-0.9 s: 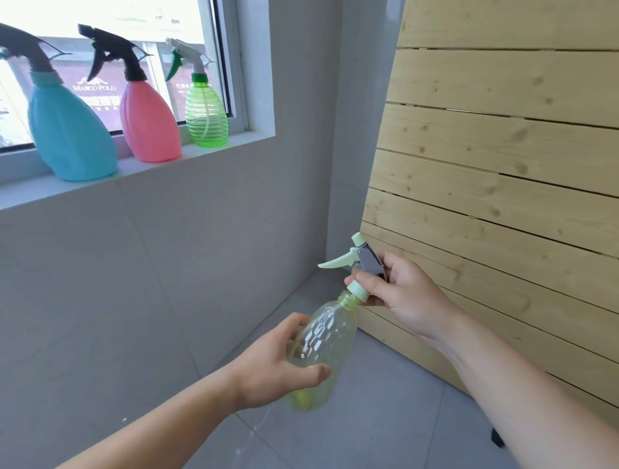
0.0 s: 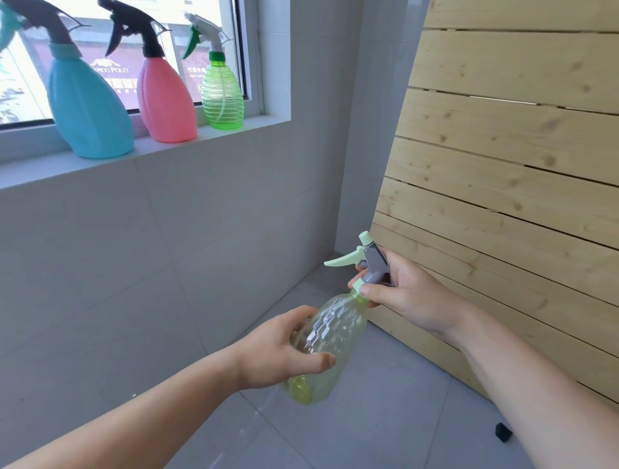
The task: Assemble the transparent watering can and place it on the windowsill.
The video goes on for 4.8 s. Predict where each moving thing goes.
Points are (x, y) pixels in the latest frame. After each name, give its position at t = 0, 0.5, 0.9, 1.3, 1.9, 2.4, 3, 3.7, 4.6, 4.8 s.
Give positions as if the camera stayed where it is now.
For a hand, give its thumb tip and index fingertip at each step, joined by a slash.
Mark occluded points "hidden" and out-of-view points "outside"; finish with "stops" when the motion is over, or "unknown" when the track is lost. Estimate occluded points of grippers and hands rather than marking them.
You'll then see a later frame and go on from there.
transparent yellow-green bottle: (329, 345) (332, 348) (329, 350) (330, 350) (326, 347) (327, 341) (323, 338) (323, 338) (324, 326) (327, 324)
grey and mint trigger spray head: (372, 258) (373, 261) (372, 264) (373, 264) (372, 261) (375, 258) (370, 261) (366, 262) (357, 241) (357, 230)
left hand: (332, 359)/(332, 328) (340, 360)/(336, 331) (337, 364)/(334, 332) (338, 361)/(339, 330) (333, 353)/(337, 323) (334, 347)/(337, 320) (334, 349)/(332, 312) (333, 350)/(323, 306) (337, 335)/(325, 315) (339, 326)/(334, 317)
right hand: (360, 287)/(355, 270) (352, 274)/(360, 272) (357, 288)/(356, 274) (352, 281)/(362, 280) (353, 286)/(356, 278) (358, 281)/(355, 268) (351, 271)/(354, 271) (347, 274)/(351, 273) (354, 267)/(345, 259) (359, 256)/(345, 249)

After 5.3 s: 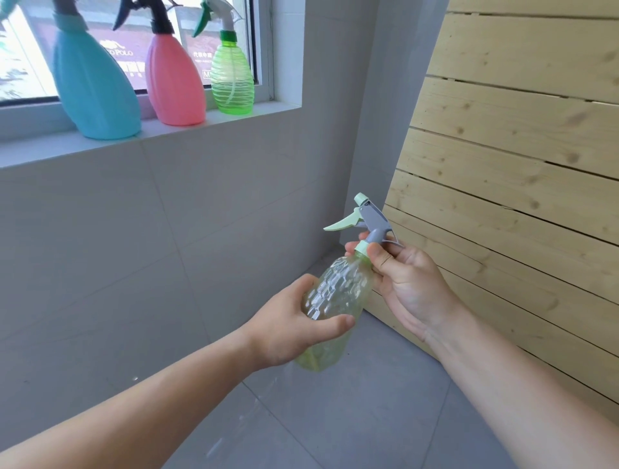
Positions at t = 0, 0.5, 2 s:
transparent yellow-green bottle: (335, 308) (275, 234) outside
grey and mint trigger spray head: (370, 219) (266, 122) outside
left hand: (353, 318)/(330, 302) (269, 229)/(273, 223) outside
right hand: (368, 247)/(360, 241) (293, 245)/(285, 211) outside/(8, 67)

